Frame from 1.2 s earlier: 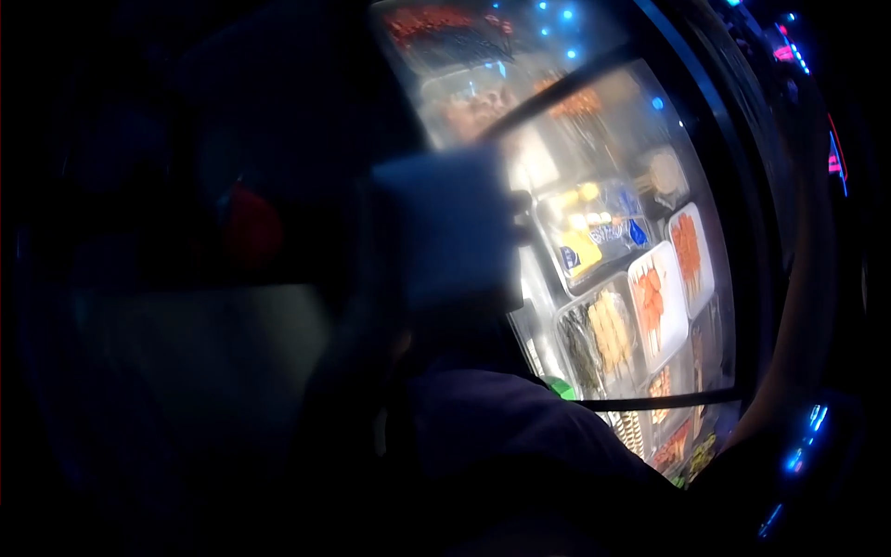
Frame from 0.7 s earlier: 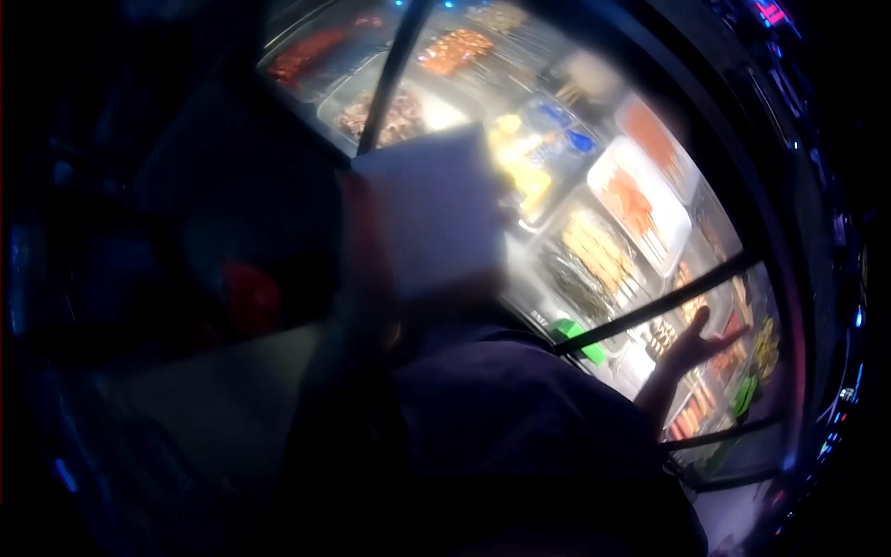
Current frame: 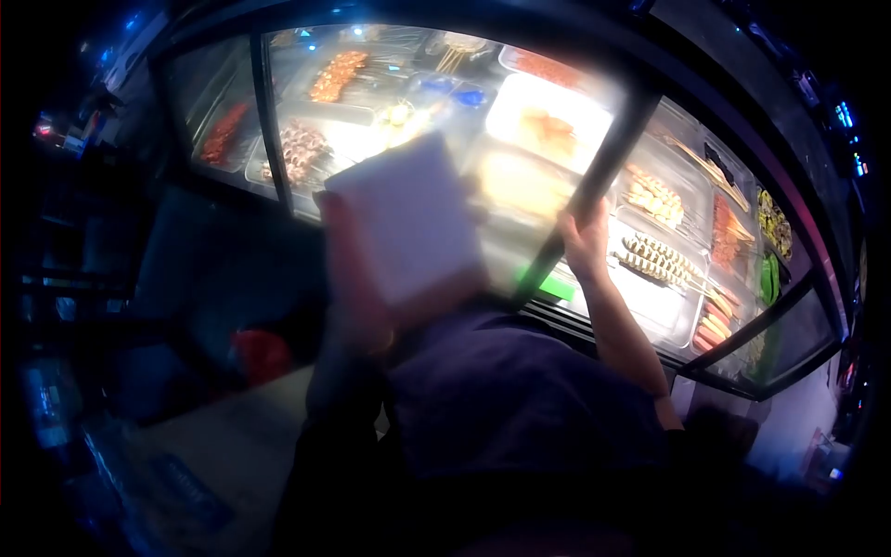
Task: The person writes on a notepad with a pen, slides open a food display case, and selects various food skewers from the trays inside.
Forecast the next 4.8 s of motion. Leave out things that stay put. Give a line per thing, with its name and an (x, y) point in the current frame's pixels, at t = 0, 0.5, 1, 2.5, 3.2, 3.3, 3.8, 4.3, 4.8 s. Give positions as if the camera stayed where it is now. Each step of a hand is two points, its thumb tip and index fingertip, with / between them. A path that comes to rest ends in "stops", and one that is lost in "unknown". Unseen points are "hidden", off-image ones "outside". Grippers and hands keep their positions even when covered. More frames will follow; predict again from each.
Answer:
white notepad: (406, 227) (395, 266) (402, 284) (530, 292) (519, 296) (513, 297) (492, 255) (331, 210) (215, 265)
bunch of spiral-cut food skewers: (657, 259) (657, 259) (657, 259) (657, 259) (642, 287) (639, 280) (670, 279) (602, 3) hidden
left hand: (322, 196)/(412, 167) (312, 243)/(388, 197) (311, 272)/(405, 203) (495, 257)/(530, 218) (482, 264)/(519, 218) (471, 278)/(510, 226) (446, 241)/(480, 208) (284, 210)/(326, 166) (190, 272)/(210, 239)
right hand: (564, 212)/(582, 192) (564, 213)/(583, 192) (560, 219)/(584, 189) (663, 279)/(674, 251) (624, 268)/(631, 245) (648, 296)/(659, 258) (683, 326)/(688, 315) (681, 140)/(691, 105) outside

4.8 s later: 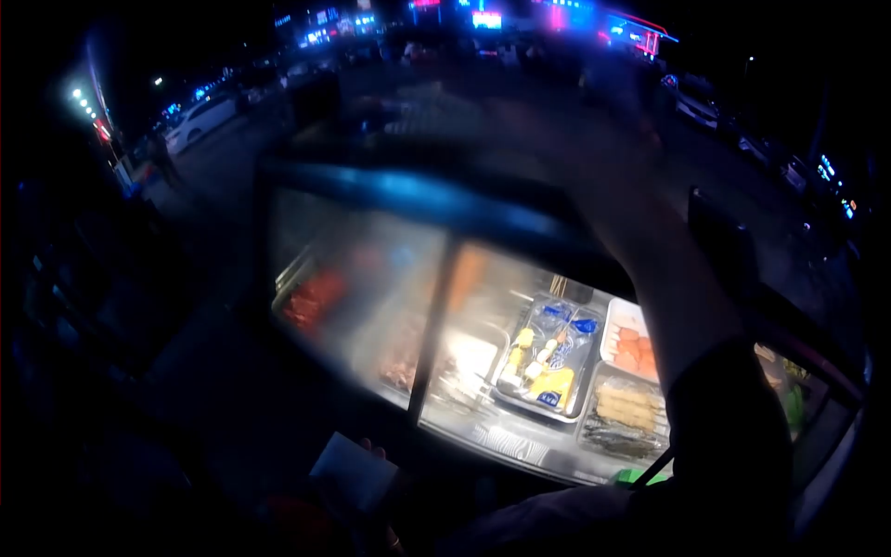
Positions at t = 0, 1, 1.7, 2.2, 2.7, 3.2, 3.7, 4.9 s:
white notepad: (355, 473) (353, 425) (642, 435) (690, 463) (659, 444) (604, 455) (422, 450) (221, 320)
black-framed sliding glass door: (815, 440) (815, 440) (815, 440) (815, 440) (780, 438) (759, 427) (746, 440) (746, 440)
left hand: (317, 473)/(347, 443) (294, 421)/(334, 391) (616, 410)/(665, 380) (686, 443)/(708, 402) (649, 435)/(666, 399) (592, 449)/(586, 414) (363, 497)/(393, 447) (193, 316)/(213, 306)
right hand: (477, 133)/(482, 112) (550, 393)/(540, 371) (785, 459)/(785, 469) (772, 459)/(773, 471) (717, 469)/(723, 465) (681, 467)/(681, 460) (617, 447)/(615, 444) (447, 151)/(437, 156)

